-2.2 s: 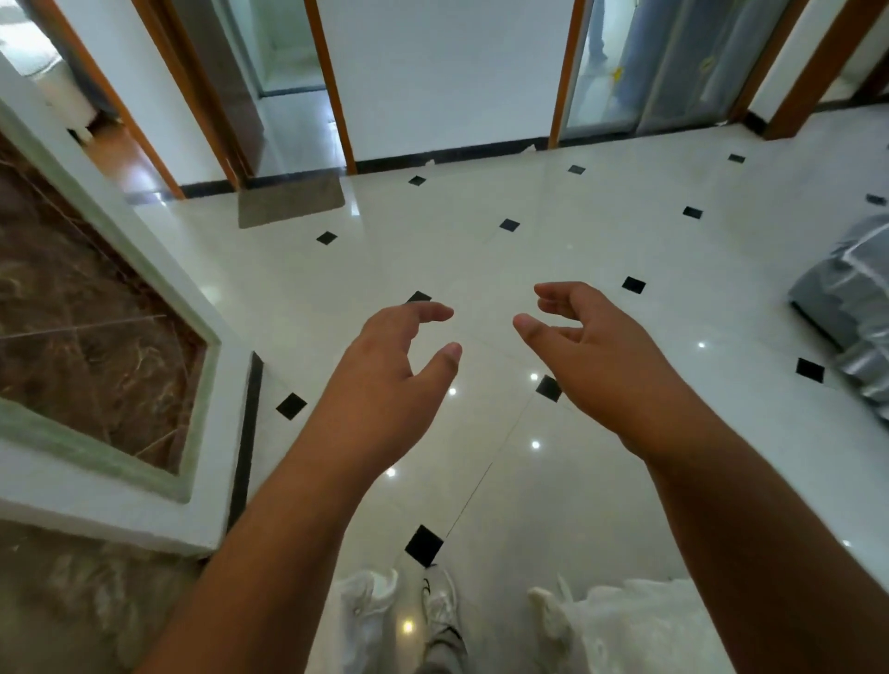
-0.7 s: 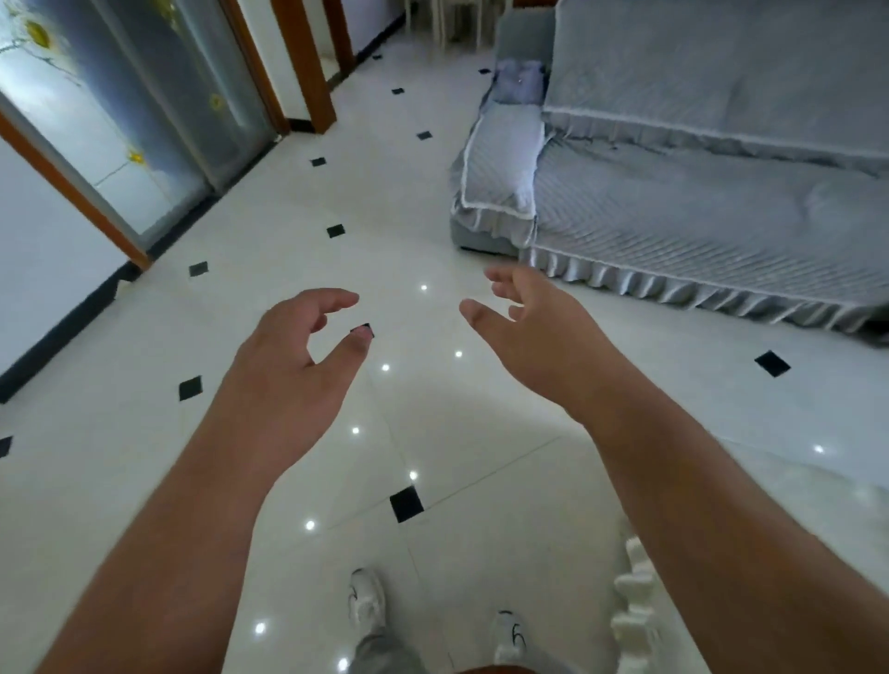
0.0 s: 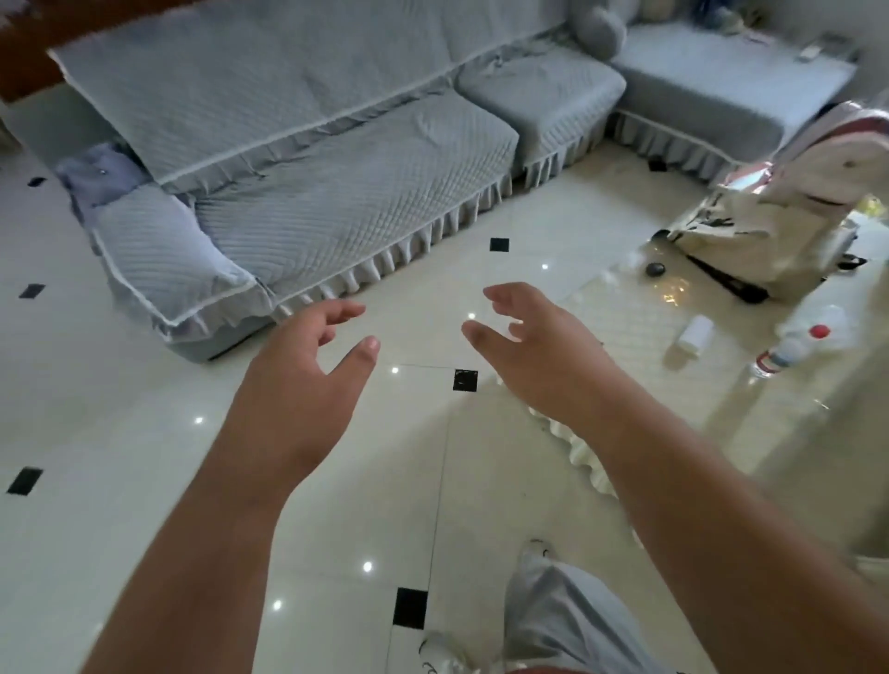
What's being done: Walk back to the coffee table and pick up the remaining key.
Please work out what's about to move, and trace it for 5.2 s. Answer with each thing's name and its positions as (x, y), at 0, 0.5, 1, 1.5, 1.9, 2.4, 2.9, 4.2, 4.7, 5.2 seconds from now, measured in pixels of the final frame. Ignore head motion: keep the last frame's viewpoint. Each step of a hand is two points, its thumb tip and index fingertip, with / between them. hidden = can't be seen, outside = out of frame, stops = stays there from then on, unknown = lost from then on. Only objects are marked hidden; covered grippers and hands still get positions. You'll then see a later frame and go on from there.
black-headed key on a ring: hidden hidden (597, 341) (597, 341) (597, 341) (597, 341) (597, 341) (598, 335) (600, 309) (617, 284)
silver key with white tag: hidden hidden (589, 350) (589, 350) (589, 350) (589, 350) (589, 350) (588, 347) (588, 345) (611, 323)
left hand: (371, 339)/(363, 303) (533, 217)/(529, 192) (581, 169)/(588, 149) (568, 142)/(584, 130) (618, 155)/(632, 146) (664, 184)/(671, 178) (644, 247)/(648, 246) (596, 333)/(597, 333) (599, 305)/(602, 308) (620, 285)/(620, 285)
right hand: (468, 316)/(486, 284) (597, 214)/(612, 203) (686, 184)/(709, 185) (628, 179)/(657, 184) (670, 201)/(698, 210) (705, 226)/(720, 233) (664, 284)/(675, 291) (589, 342)/(597, 347) (587, 349)/(588, 352) (616, 320)/(617, 323)

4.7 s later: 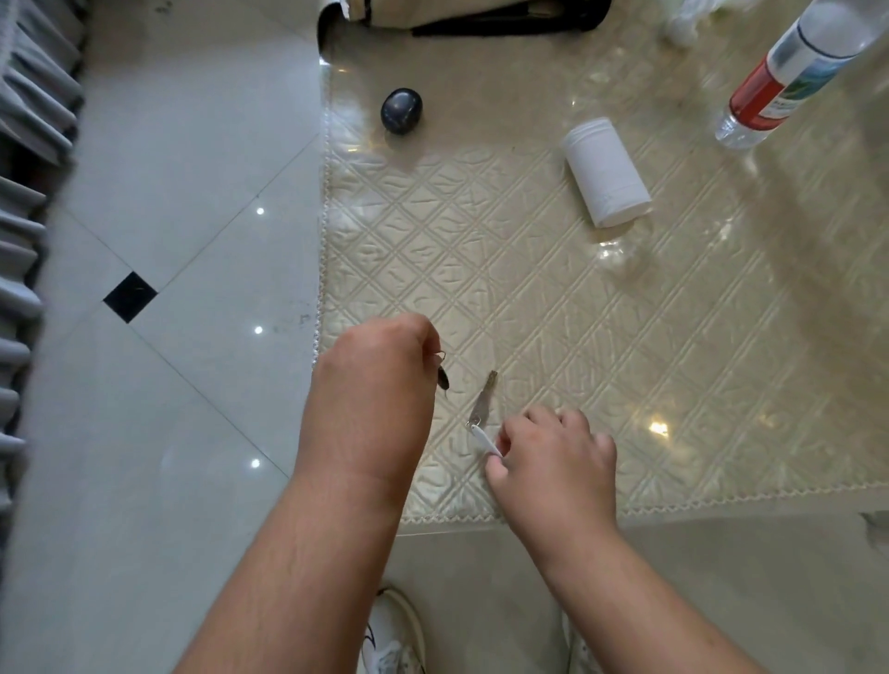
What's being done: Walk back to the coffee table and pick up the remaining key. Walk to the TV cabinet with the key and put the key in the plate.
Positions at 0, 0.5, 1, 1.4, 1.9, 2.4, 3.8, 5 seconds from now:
black-headed key on a ring: (442, 377) (446, 322) hidden hidden hidden hidden hidden hidden
silver key with white tag: (482, 422) (508, 381) hidden hidden hidden hidden hidden hidden
left hand: (420, 350)/(438, 353) (442, 294)/(440, 292) unknown
right hand: (496, 446)/(504, 447) (519, 368)/(528, 369) unknown

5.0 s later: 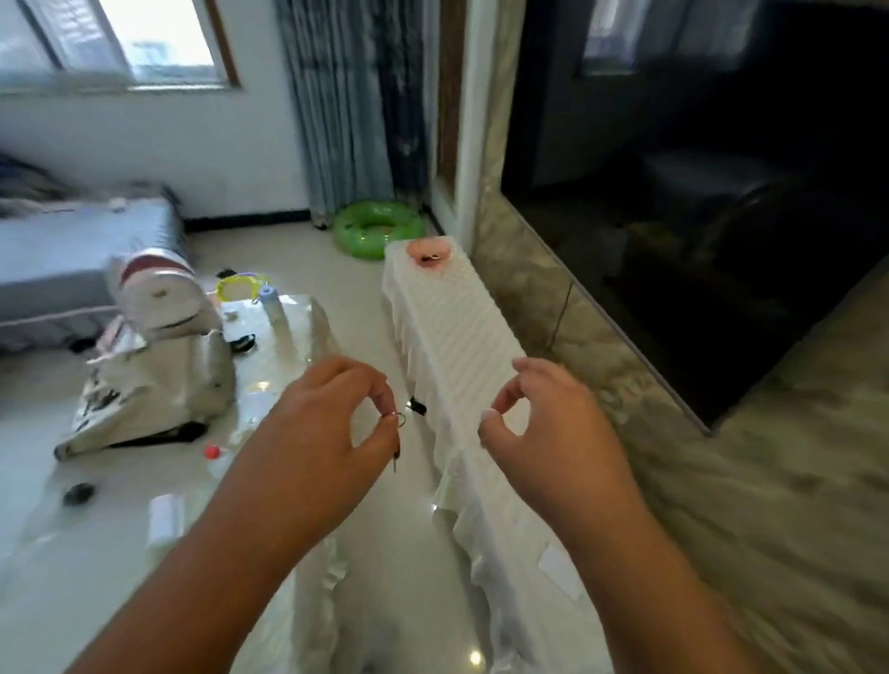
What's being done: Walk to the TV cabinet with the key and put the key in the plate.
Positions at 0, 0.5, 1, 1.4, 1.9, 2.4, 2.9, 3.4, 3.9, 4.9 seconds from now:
black-headed key on a ring: (396, 446) (287, 379) (241, 285) (262, 234) (309, 169) (312, 131) (316, 112) (338, 86) (395, 77) (430, 148)
silver key with white tag: (482, 439) (372, 369) (299, 294) (313, 234) (349, 169) (344, 136) (345, 116) (356, 89) (415, 80) (433, 161)
left hand: (398, 426)/(395, 422) (286, 356)/(279, 355) (238, 281)/(234, 281) (262, 233)/(257, 227) (305, 159)/(303, 155) (310, 126)/(309, 124) (315, 104)/(313, 102) (337, 83)/(336, 80) (395, 77)/(394, 76) (428, 147)/(429, 145)
right hand: (477, 403)/(490, 405) (362, 340)/(370, 339) (294, 270)/(302, 271) (309, 217)/(316, 217) (348, 154)/(353, 153) (343, 125)/(346, 124) (345, 106)/(347, 104) (357, 80)/(359, 80) (414, 76)/(416, 75) (436, 162)/(435, 161)

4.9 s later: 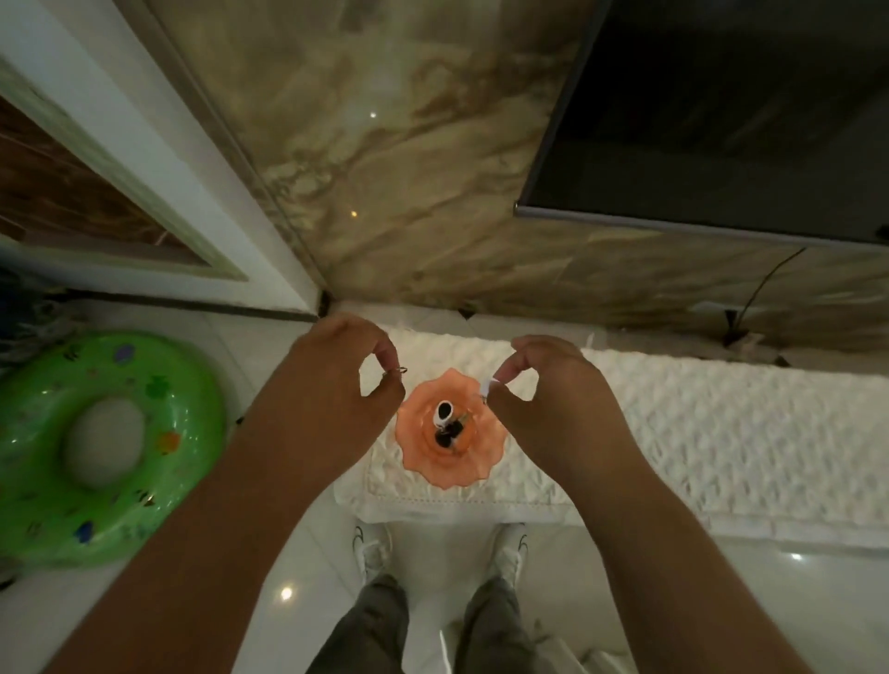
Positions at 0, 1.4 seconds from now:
black-headed key on a ring: (401, 371) (452, 430)
silver key with white tag: (488, 393) (465, 418)
left hand: (397, 380)/(397, 373) (446, 408)/(447, 396)
right hand: (491, 382)/(500, 384) (479, 400)/(473, 389)

